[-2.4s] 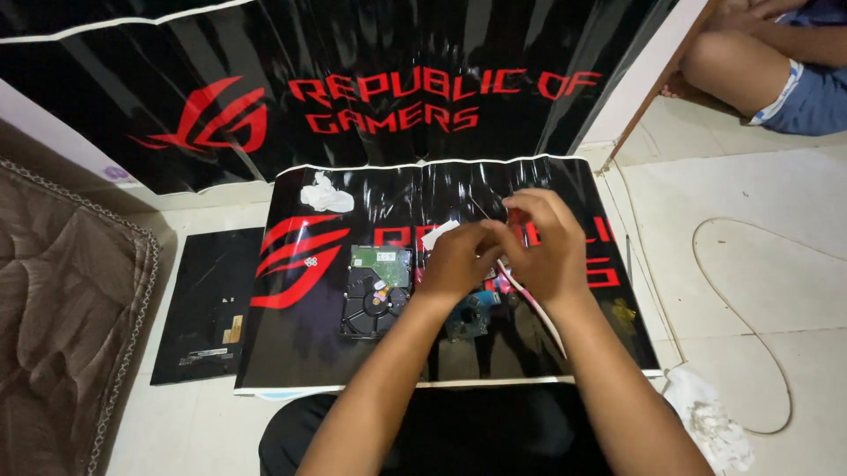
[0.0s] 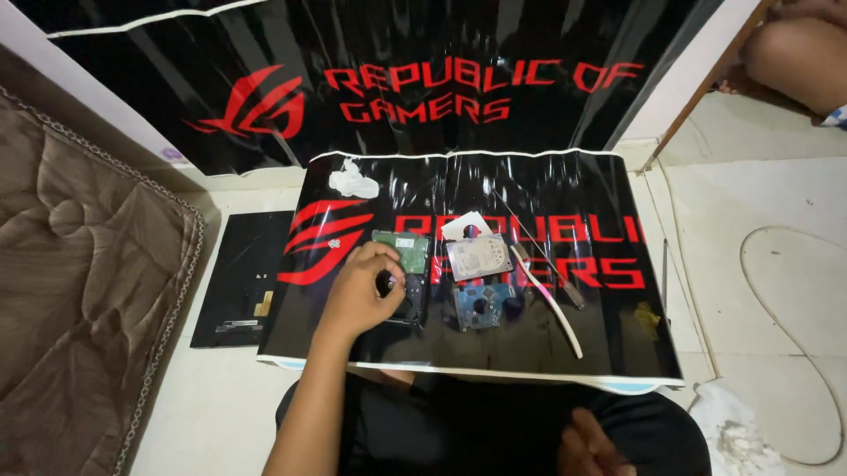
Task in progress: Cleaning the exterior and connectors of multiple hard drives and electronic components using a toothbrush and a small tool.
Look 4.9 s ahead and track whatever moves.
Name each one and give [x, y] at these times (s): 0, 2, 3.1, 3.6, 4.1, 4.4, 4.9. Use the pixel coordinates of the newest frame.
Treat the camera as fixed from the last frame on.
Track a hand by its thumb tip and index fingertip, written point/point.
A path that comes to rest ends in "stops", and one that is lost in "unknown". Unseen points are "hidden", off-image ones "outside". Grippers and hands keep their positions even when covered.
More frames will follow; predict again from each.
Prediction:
red-handled screwdriver: hidden hidden [476, 199] [504, 201] [513, 202] stops
left hand: [399, 289]/[398, 285] [415, 279]/[418, 265] [460, 236]/[465, 224] [491, 229]/[502, 220] [493, 230]/[514, 218] stops
right hand: [623, 470]/[598, 444] [583, 422]/[573, 408] [471, 188]/[485, 173] [492, 187]/[505, 174] [505, 191]/[515, 178] stops

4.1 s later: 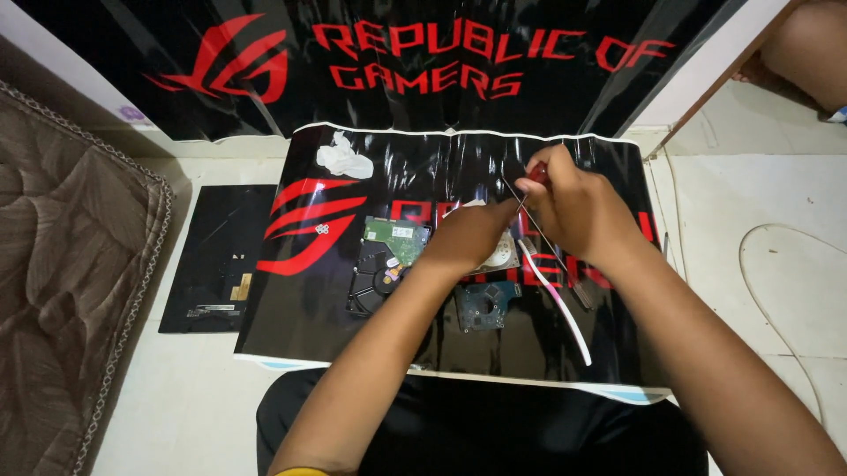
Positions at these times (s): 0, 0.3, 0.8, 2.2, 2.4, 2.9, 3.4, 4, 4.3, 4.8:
red-handled screwdriver: [525, 194] [527, 195] [526, 193] [517, 188] [523, 194] [526, 184] [510, 196] [536, 171] [537, 168] [534, 164]
left hand: [499, 223]/[522, 210] [498, 223]/[521, 210] [498, 223]/[521, 208] [486, 263]/[494, 242] [489, 262]/[494, 246] [489, 260]/[496, 244] [514, 221]/[499, 198] [526, 209]/[534, 194] [538, 175]/[543, 154] [533, 173]/[541, 173]
right hand: [521, 183]/[533, 169] [522, 182]/[534, 168] [523, 178]/[533, 166] [528, 183]/[540, 176] [527, 192]/[557, 170] [539, 172]/[548, 163] [495, 177]/[525, 172] [532, 149]/[554, 145] [530, 140]/[550, 156] [529, 136]/[548, 153]

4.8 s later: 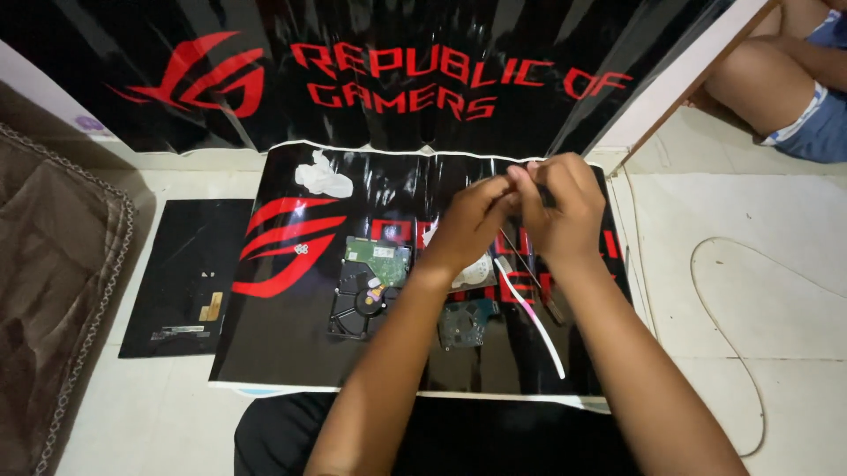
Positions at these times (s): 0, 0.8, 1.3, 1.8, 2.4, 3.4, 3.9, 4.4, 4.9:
red-handled screwdriver: [517, 193] [518, 189] [526, 181] [528, 179] [523, 193] [510, 212] [512, 214] [501, 215] [502, 223]
left hand: [516, 201]/[524, 201] [520, 198]/[518, 198] [522, 194]/[523, 195] [530, 197]/[530, 183] [526, 202]/[528, 195] [472, 280]/[467, 260] stops
right hand: [513, 167]/[531, 183] [512, 166]/[532, 177] [518, 164]/[533, 173] [525, 168]/[536, 166] [526, 165]/[537, 180] [520, 199]/[531, 203] [521, 199]/[529, 215] [517, 204]/[530, 206] [512, 218]/[540, 202]

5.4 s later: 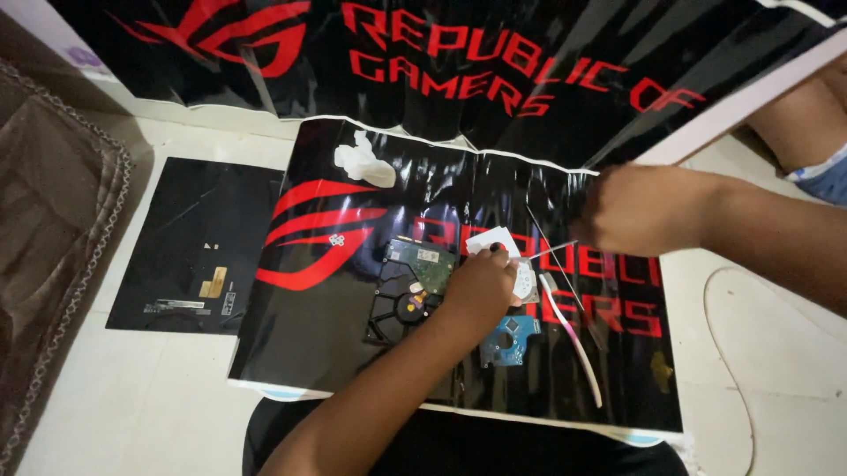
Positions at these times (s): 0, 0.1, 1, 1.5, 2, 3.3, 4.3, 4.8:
red-handled screwdriver: [573, 242] [572, 247] [566, 232] [566, 234] [571, 230] [552, 237] stops
left hand: [516, 299]/[511, 264] [514, 297]/[509, 267] [512, 293]/[506, 262] [508, 287]/[505, 265] [507, 283]/[505, 269] [506, 259]/[514, 243] [499, 258]/[510, 251] [510, 254]/[512, 255]
right hand: [606, 220]/[608, 222] [603, 224]/[608, 225] [587, 224]/[576, 238] [595, 219]/[576, 235] [607, 226]/[591, 223] [556, 243]/[561, 236] [557, 236]/[557, 232] [554, 235]/[557, 228]

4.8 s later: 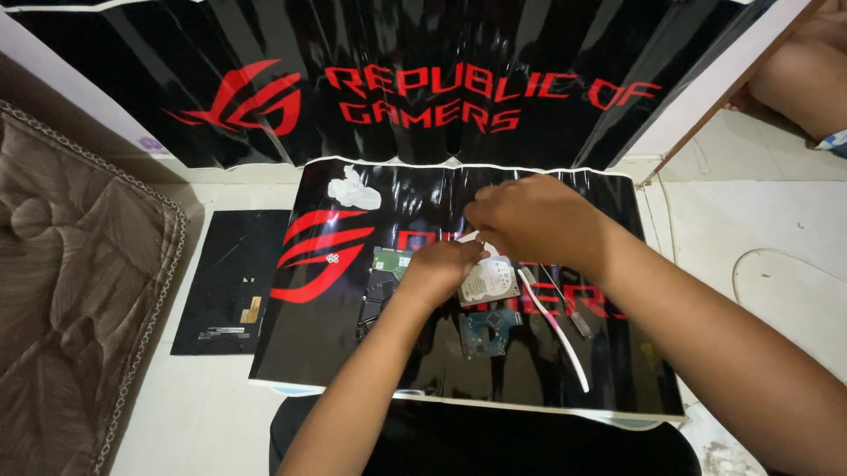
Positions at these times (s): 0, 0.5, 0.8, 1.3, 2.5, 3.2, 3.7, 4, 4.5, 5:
red-handled screwdriver: [480, 229] [488, 231] [481, 234] [479, 229] [463, 246] [443, 209] [485, 216] [483, 221] [496, 217] [477, 225]
left hand: [475, 257]/[481, 258] [477, 302]/[473, 290] [483, 309]/[479, 285] [489, 309]/[477, 286] [488, 315]/[473, 286] [473, 239]/[476, 234] [489, 228]/[477, 228] [486, 243]/[475, 230] [468, 306]/[476, 284] [469, 311]/[475, 283]
right hand: [477, 229]/[483, 224] [496, 225]/[504, 222] [501, 223]/[514, 239] [488, 216]/[504, 225] [451, 244]/[456, 232] [429, 219]/[419, 191] [473, 207]/[491, 205] [472, 200]/[484, 201] [484, 194]/[503, 198] [472, 204]/[481, 199]

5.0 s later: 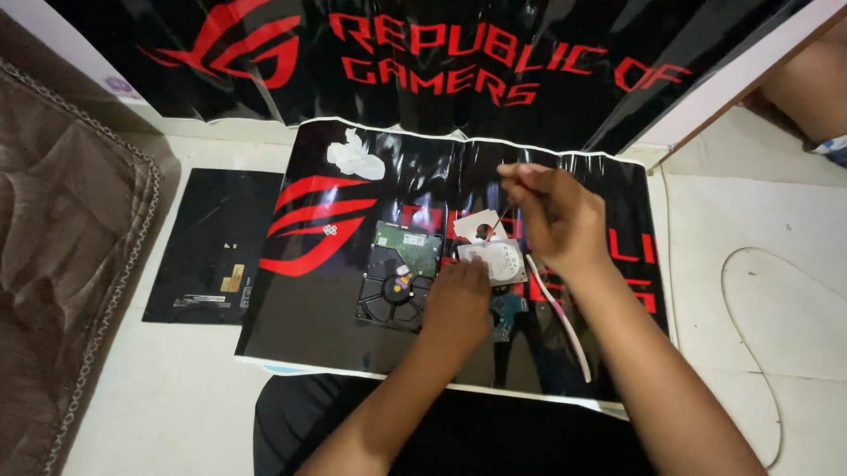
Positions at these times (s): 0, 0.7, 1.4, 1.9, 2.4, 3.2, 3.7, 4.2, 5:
red-handled screwdriver: [510, 206] [519, 220] [511, 219] [510, 215] [514, 216] [509, 223] [493, 227] [505, 229] [662, 289]
left hand: [480, 295]/[487, 266] [482, 301]/[479, 271] [488, 303]/[480, 265] [495, 311]/[488, 273] [492, 309]/[487, 274] [495, 311]/[488, 276] [492, 313]/[486, 280] [486, 311]/[478, 275] [490, 319]/[479, 305]
right hand: [506, 183]/[518, 179] [521, 207]/[527, 206] [530, 205]/[530, 224] [538, 213]/[527, 218] [532, 211]/[529, 192] [534, 230]/[523, 207] [548, 201]/[519, 216] [529, 224]/[511, 208] [710, 294]/[704, 288]

